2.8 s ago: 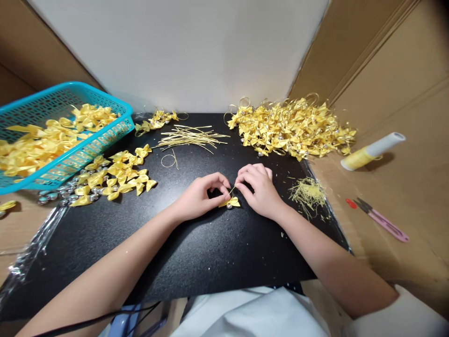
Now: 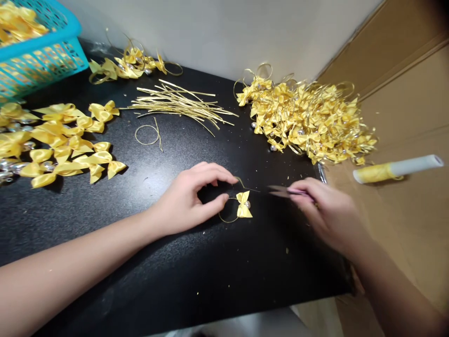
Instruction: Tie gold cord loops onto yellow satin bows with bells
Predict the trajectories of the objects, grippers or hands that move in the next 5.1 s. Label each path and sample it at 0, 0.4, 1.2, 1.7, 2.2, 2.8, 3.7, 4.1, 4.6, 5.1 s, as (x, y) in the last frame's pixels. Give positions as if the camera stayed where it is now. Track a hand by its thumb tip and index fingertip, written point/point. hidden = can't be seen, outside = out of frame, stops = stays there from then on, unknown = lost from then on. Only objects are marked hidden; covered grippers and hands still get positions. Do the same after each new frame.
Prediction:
yellow satin bow with bell and gold loop: (243, 204) (243, 204) (251, 195) (242, 202) (241, 206) (243, 208) (234, 198) (257, 203) (307, 203) (317, 206)
pink thread snips: (293, 193) (379, 221) (448, 254) (448, 254) (448, 254) (448, 254) (448, 254) (396, 229) outside outside
short yellow sewing thread: (241, 183) (230, 163) stops
left hand: (228, 198)/(238, 187) (232, 205)/(227, 198) (251, 208)/(252, 206) (244, 210)/(237, 222) (242, 213)/(235, 224) (247, 213)/(239, 229) (237, 198)/(233, 222) (260, 206)/(261, 226) (323, 210)/(308, 229) (335, 215)/(325, 236)
right hand: (295, 195)/(292, 196) (367, 219)/(366, 219) (260, 203)/(262, 189) (262, 207)/(266, 213) (251, 215)/(252, 222) (259, 216)/(260, 230) (350, 204)/(350, 201) (364, 218)/(357, 215) (378, 261)/(351, 238) (341, 242)/(341, 223)

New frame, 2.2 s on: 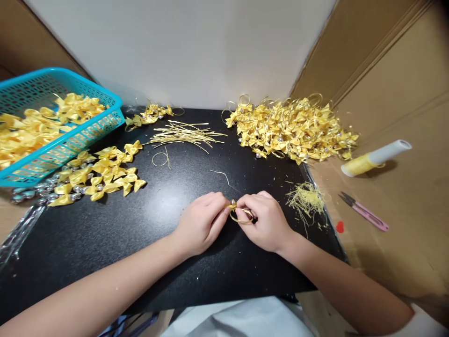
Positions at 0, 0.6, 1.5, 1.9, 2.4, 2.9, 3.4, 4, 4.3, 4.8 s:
yellow satin bow with bell and gold loop: (234, 207) (234, 207) (227, 200) (246, 203) (292, 198) (302, 201) stops
pink thread snips: (365, 213) (365, 213) (365, 213) (369, 210) (395, 235) (373, 219) (370, 218) (373, 221) (369, 220) (394, 226)
left hand: (229, 208)/(226, 219) (230, 206)/(227, 221) (224, 197)/(223, 217) (242, 201)/(244, 217) (297, 199)/(289, 219) (310, 204)/(305, 224) (314, 202)/(305, 224) (315, 201)/(305, 222) (314, 199)/(305, 221) (310, 197)/(305, 216)
right hand: (238, 210)/(240, 217) (241, 208)/(243, 220) (332, 195)/(333, 193) (359, 209)/(357, 209) (356, 242)/(332, 224) (325, 230)/(321, 212) (324, 228)/(318, 212) (328, 228)/(319, 213) (325, 229)/(317, 213) (338, 236)/(331, 219)

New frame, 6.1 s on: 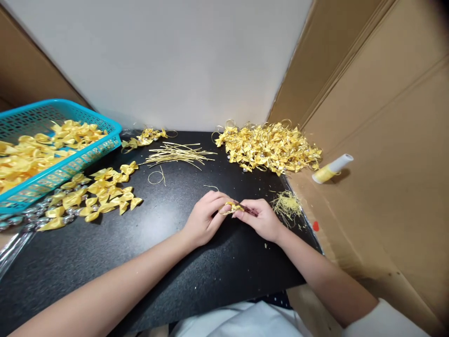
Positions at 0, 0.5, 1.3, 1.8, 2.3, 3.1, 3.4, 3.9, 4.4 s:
yellow satin bow with bell and gold loop: (234, 207) (236, 203) (234, 206) (247, 204) hidden hidden hidden hidden hidden
pink thread snips: (246, 209) (253, 190) (258, 190) (266, 190) (298, 150) (244, 185) (234, 196) (234, 198) (329, 193)
short yellow sewing thread: (213, 186) (213, 186) (213, 186) hidden hidden (221, 195) (215, 188) (220, 193) hidden
left hand: (230, 205)/(233, 211) (228, 197)/(230, 209) (231, 194)/(230, 207) (226, 195)/(231, 191) (221, 197)/(224, 199) (213, 198)/(217, 191) (200, 192)/(202, 181) (219, 199)/(219, 196) (219, 200)/(218, 200)
right hand: (233, 213)/(236, 220) (239, 201)/(244, 205) (238, 199)/(243, 198) (250, 191)/(253, 192) (280, 149)/(285, 155) (233, 185)/(237, 185) (225, 202)/(229, 201) (230, 199)/(232, 201) (311, 190)/(314, 191)

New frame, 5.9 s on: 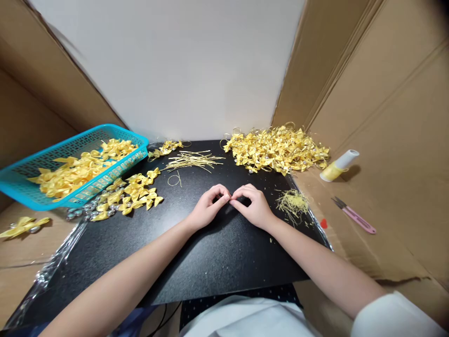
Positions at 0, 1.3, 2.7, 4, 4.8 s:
short yellow sewing thread: (230, 198) (230, 208) (230, 202) (221, 188) (306, 202)
left hand: (231, 195)/(227, 202) (231, 199)/(228, 206) (225, 200)/(222, 205) (216, 182)/(217, 184) (308, 200)/(300, 199)

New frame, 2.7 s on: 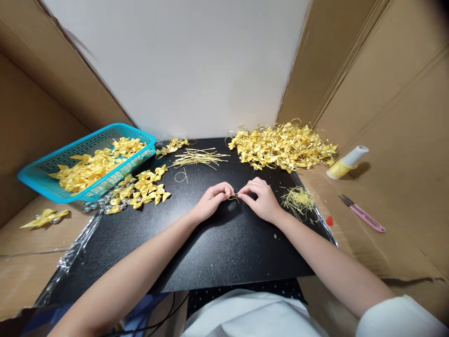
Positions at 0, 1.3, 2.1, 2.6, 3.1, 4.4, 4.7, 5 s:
short yellow sewing thread: (234, 198) (226, 184) (311, 199) hidden hidden hidden hidden hidden
left hand: (230, 196)/(227, 201) (221, 178)/(222, 181) (314, 196)/(305, 196) (303, 228)/(323, 195) (312, 210)/(312, 198) (297, 202)/(296, 180) (242, 175)/(238, 177) (189, 187)/(183, 176)

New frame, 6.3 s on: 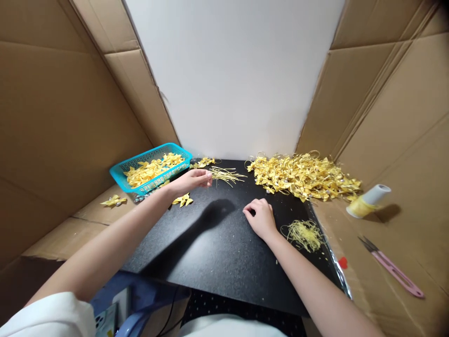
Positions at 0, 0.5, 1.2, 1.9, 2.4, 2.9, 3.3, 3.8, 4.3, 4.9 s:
gold cord loop: (213, 178) (226, 190) (235, 204) (235, 196) (205, 180) (205, 187) stops
left hand: (215, 176)/(209, 183) (227, 187)/(216, 193) (234, 203)/(232, 212) (220, 187)/(221, 190) (205, 178)/(204, 177) (200, 193)/(203, 185) (211, 196)/(208, 180) (214, 196)/(218, 180) (249, 230)/(247, 230) (245, 228)/(243, 229)
right hand: (246, 211)/(244, 215) (239, 209)/(239, 211) (248, 206)/(248, 208) (244, 206)/(245, 210) (241, 208)/(244, 212) (246, 209)/(245, 213) (248, 210)/(246, 213) (245, 209)/(243, 210) (243, 222)/(245, 223) (341, 261)/(340, 260)

